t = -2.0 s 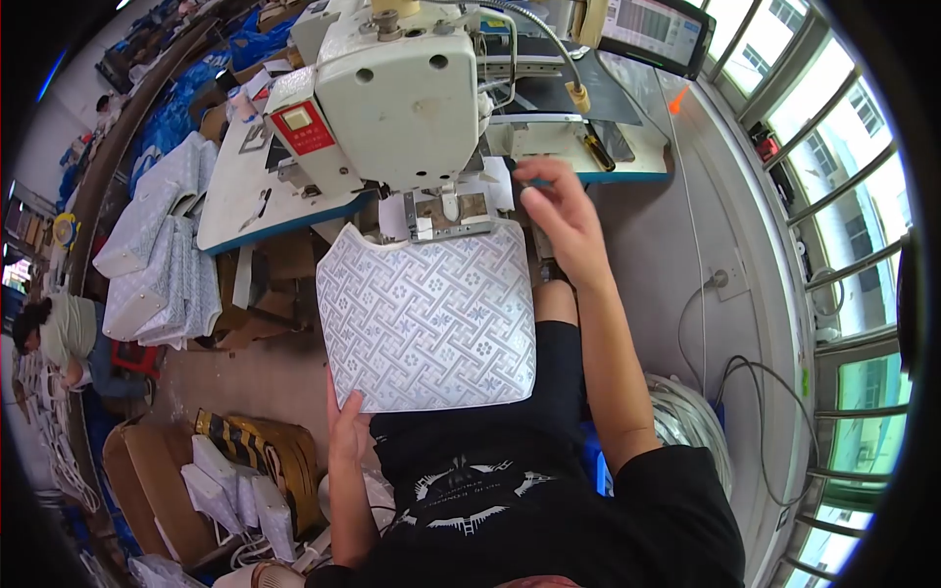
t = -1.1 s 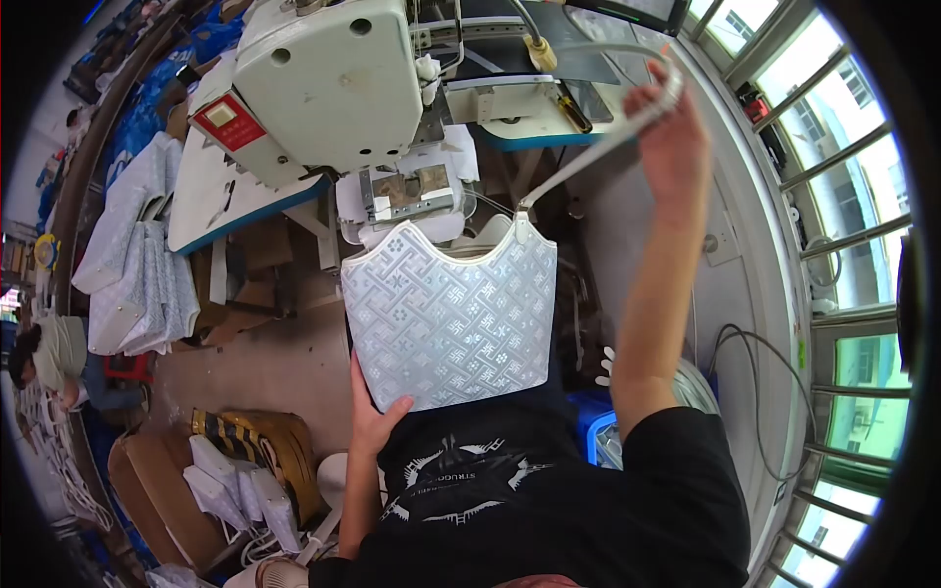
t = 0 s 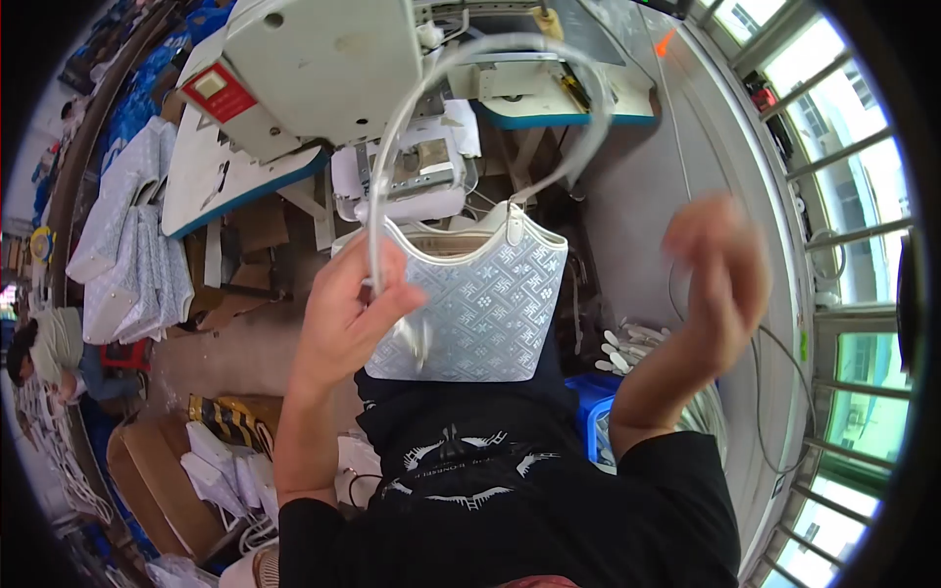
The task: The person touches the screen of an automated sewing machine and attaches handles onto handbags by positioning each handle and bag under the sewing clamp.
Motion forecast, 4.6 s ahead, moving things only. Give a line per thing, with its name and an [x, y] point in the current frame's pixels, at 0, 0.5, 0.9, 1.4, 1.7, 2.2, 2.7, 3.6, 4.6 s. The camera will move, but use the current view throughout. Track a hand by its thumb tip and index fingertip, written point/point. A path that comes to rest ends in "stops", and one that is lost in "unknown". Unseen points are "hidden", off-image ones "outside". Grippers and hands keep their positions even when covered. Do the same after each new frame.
white patterned handbag: [463, 306] [463, 306] [463, 306] [463, 306] [463, 306] [442, 310] [447, 313] [455, 307] [443, 294]
white handle strap: [478, 47] [595, 106] [592, 146] [570, 101] [553, 97] [496, 55] [489, 59] stops
left hand: [421, 293]/[401, 282] [451, 275]/[449, 264] [473, 284]/[467, 274] [482, 256]/[488, 265] [464, 251]/[467, 258] [369, 244]/[335, 216] [412, 253]/[404, 204] [427, 227]/[402, 204] [348, 281]/[319, 241]
right hand: [717, 259]/[677, 251] [560, 149]/[525, 112] [605, 117]/[572, 88] [517, 210]/[496, 185] [498, 209]/[482, 184] [462, 89]/[457, 76] [428, 118]/[411, 104] [422, 125]/[398, 118] [441, 157]/[424, 165]

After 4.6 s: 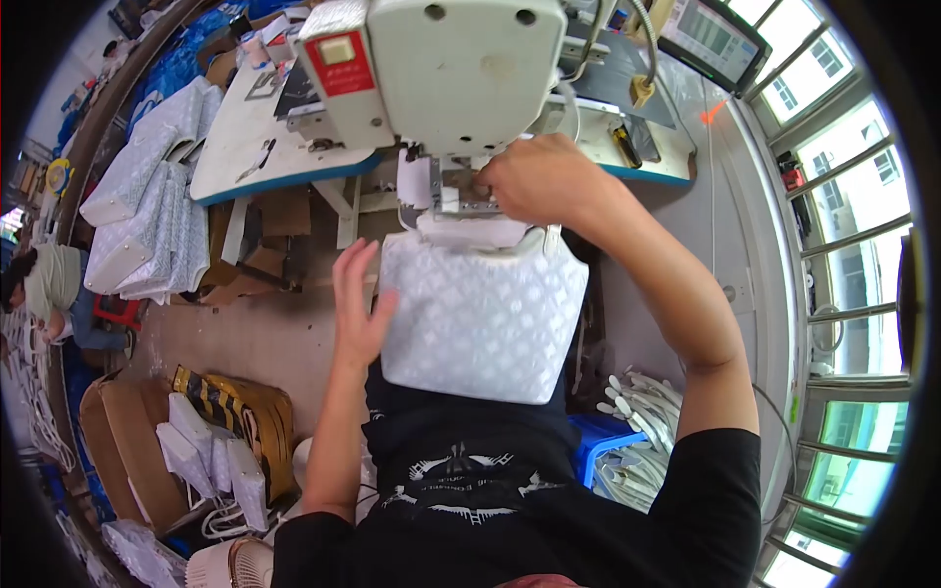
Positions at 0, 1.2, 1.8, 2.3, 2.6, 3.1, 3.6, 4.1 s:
white patterned handbag: [479, 318] [487, 343] [502, 324] [492, 334] [484, 315] [485, 320] [470, 314] [474, 316]
white handle strap: [568, 106] [549, 105] [552, 108] [553, 109] [555, 113] [553, 141] [561, 121] [585, 100]
left hand: [395, 288]/[372, 242] [397, 236]/[406, 260] [411, 225]/[409, 235] [406, 204]/[387, 211] [418, 211]/[393, 214] [417, 208]/[397, 215] [417, 218]/[403, 218] [415, 229]/[407, 224]
right hand: [512, 188]/[491, 191] [516, 187]/[489, 191] [511, 183]/[492, 188] [511, 180]/[489, 186] [512, 177]/[488, 185] [555, 193]/[547, 183] [542, 196]/[544, 194] [582, 149]/[577, 130]

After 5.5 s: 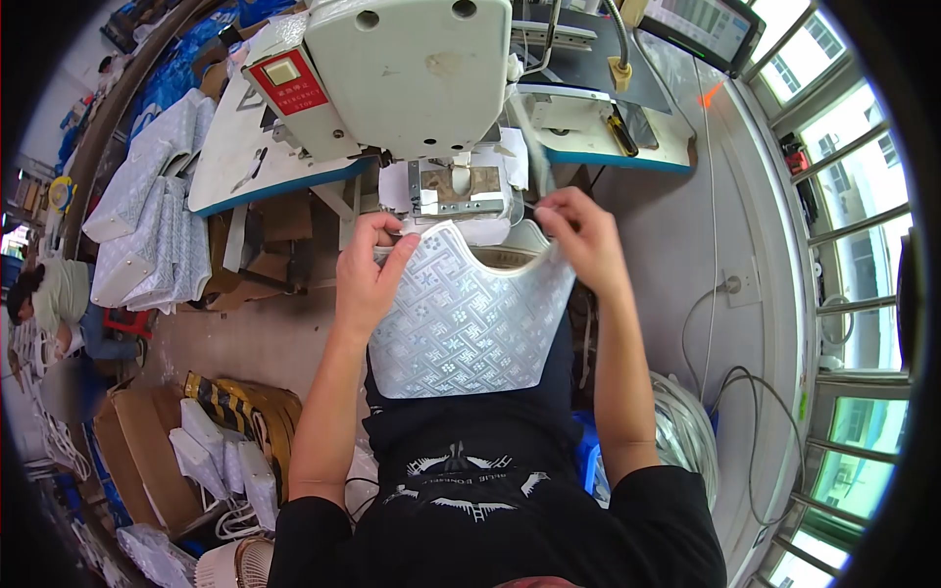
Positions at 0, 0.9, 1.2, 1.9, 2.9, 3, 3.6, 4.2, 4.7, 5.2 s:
white patterned handbag: [465, 318] [471, 323] [480, 325] [507, 369] [491, 361] [494, 361] [483, 366] [463, 356] [463, 354] [470, 349]
white handle strap: [526, 135] [506, 125] [501, 128] [541, 188] [520, 192] [517, 189] [505, 144] [483, 160] [489, 154] [490, 150]
left hand: [412, 240]/[398, 229] [458, 259]/[434, 229] [478, 264]/[456, 234] [497, 254]/[482, 242] [491, 243]/[479, 251] [491, 240]/[478, 247] [482, 252]/[474, 224] [449, 259]/[436, 222] [446, 257]/[438, 223] [449, 257]/[452, 220]
right hand: [540, 220]/[542, 209] [500, 120]/[509, 112] [485, 121]/[496, 112] [537, 191]/[531, 170] [519, 181]/[526, 172] [521, 175]/[527, 164] [506, 142]/[510, 129] [485, 152]/[494, 145] [510, 133]/[507, 113] [481, 151]/[475, 136]

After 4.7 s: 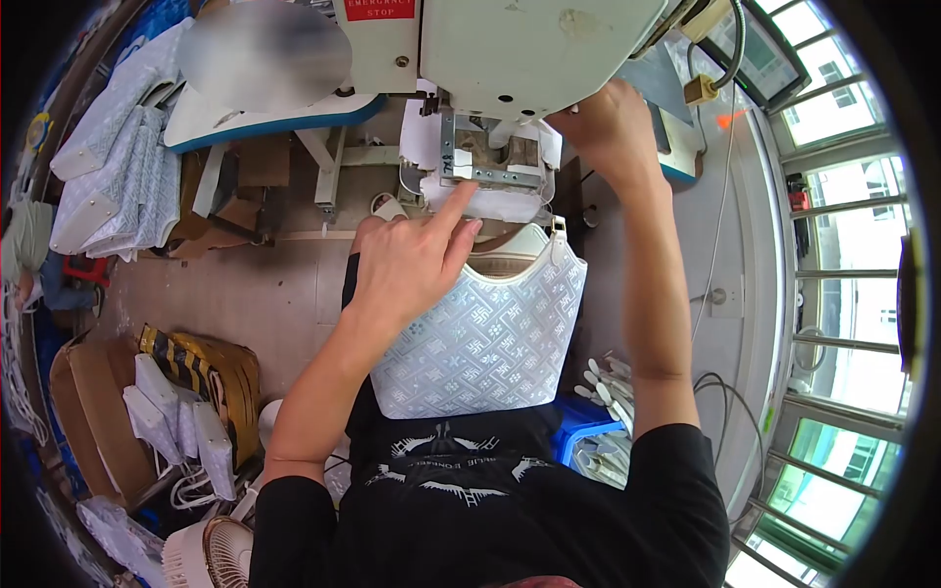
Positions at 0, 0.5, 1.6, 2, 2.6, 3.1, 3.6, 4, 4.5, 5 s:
white patterned handbag: [476, 335] [480, 329] [491, 326] [495, 319] [495, 334] [492, 294] [487, 290] stops
white handle strap: [532, 126] [541, 124] [529, 129] [519, 134] [498, 146] stops
left hand: [471, 228]/[467, 189] [469, 227]/[478, 188] [461, 229]/[469, 194] [467, 227]/[474, 194] [455, 250]/[451, 210] [405, 198]/[390, 215] [414, 164]/[384, 192] [385, 152]/[410, 169] [351, 172]/[364, 174] [412, 147]/[392, 151]
right hand: [555, 109]/[556, 89] [526, 122]/[523, 105] [553, 136]/[528, 129] [550, 160]/[512, 151] [517, 297]/[517, 279] [539, 218]/[564, 198] [544, 206]/[562, 185] [539, 201]/[551, 182] [546, 202]/[558, 183] [544, 202]/[559, 183]

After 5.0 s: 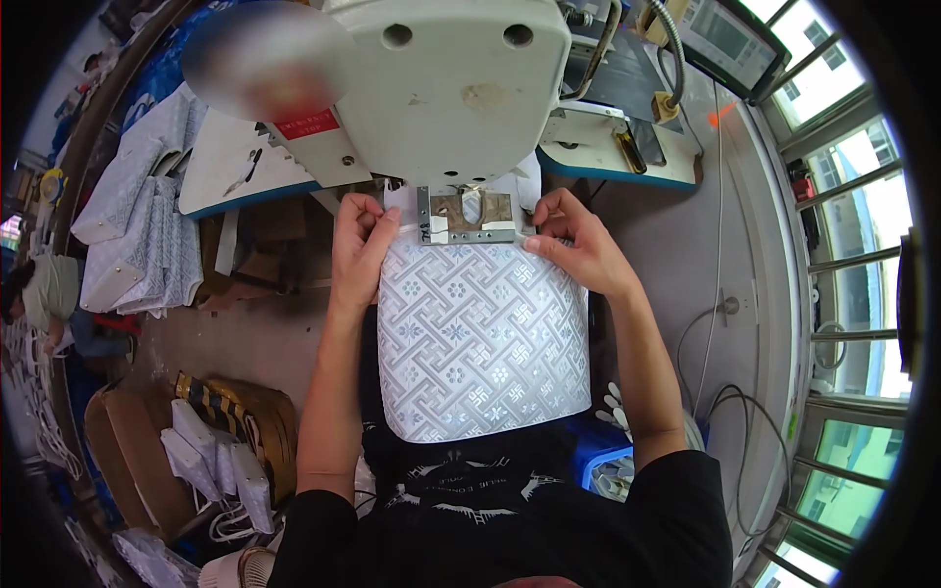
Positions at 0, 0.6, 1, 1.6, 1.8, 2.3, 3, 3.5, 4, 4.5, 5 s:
white handle strap: [470, 204] [470, 204] [470, 204] [470, 204] [470, 204] [470, 204] [477, 198] [470, 203] [470, 203] [478, 190] [536, 136]
left hand: [395, 213]/[378, 218] [394, 222]/[385, 226] [403, 227]/[393, 227] [402, 229]/[399, 228] [403, 229]/[400, 229] [401, 225]/[396, 224] [471, 241]/[465, 202] [408, 288]/[379, 237] [430, 287]/[399, 231] [486, 246]/[465, 200] [488, 246]/[468, 200]
right hand: [527, 248]/[541, 225] [529, 247]/[539, 222] [529, 244]/[533, 219] [530, 244]/[529, 236] [529, 244]/[528, 236] [535, 217]/[534, 205] [488, 176]/[479, 161] [608, 219]/[606, 205] [569, 231]/[563, 205] [488, 162]/[482, 149] [540, 137]/[540, 128]

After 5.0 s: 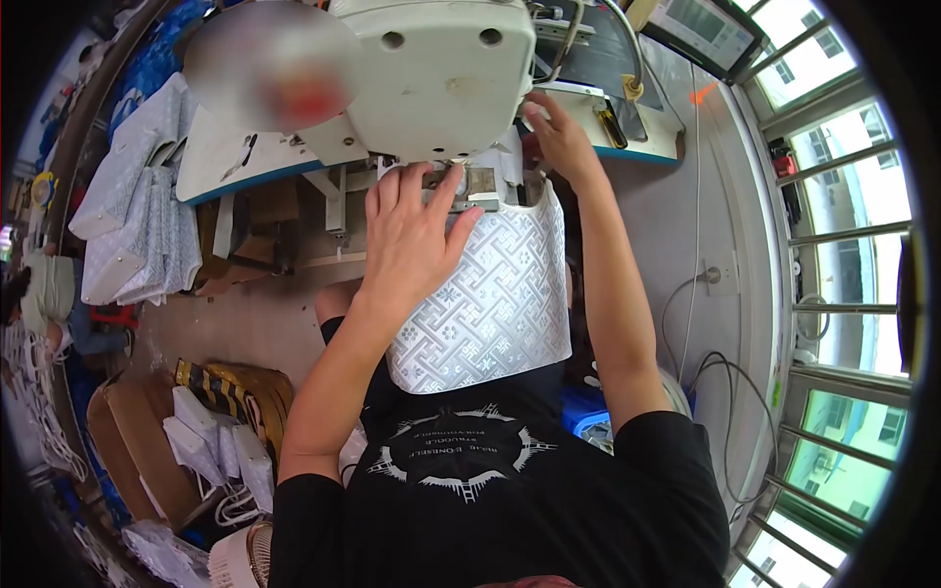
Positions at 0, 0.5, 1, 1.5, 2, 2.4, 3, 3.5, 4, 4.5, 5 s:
white handle strap: [518, 115] [522, 96] [534, 104] [453, 175] [461, 172] [465, 172] [451, 168] [457, 174] [459, 170] [516, 112] hidden
left hand: [474, 214]/[455, 174] [478, 209]/[456, 167] [480, 204]/[454, 165] [453, 230]/[445, 190] [459, 214]/[452, 176] [467, 212]/[458, 174] [452, 219]/[450, 181] [454, 227]/[452, 193] [461, 226]/[459, 189] stops
right hand: [522, 115]/[522, 107] [501, 93]/[508, 82] [514, 99]/[516, 83] [473, 181]/[461, 159] [481, 153]/[474, 145] [477, 146]/[477, 138] [472, 182]/[465, 170] [461, 162]/[461, 149] [470, 169]/[459, 144] [505, 90]/[507, 86] [486, 77]/[487, 64]

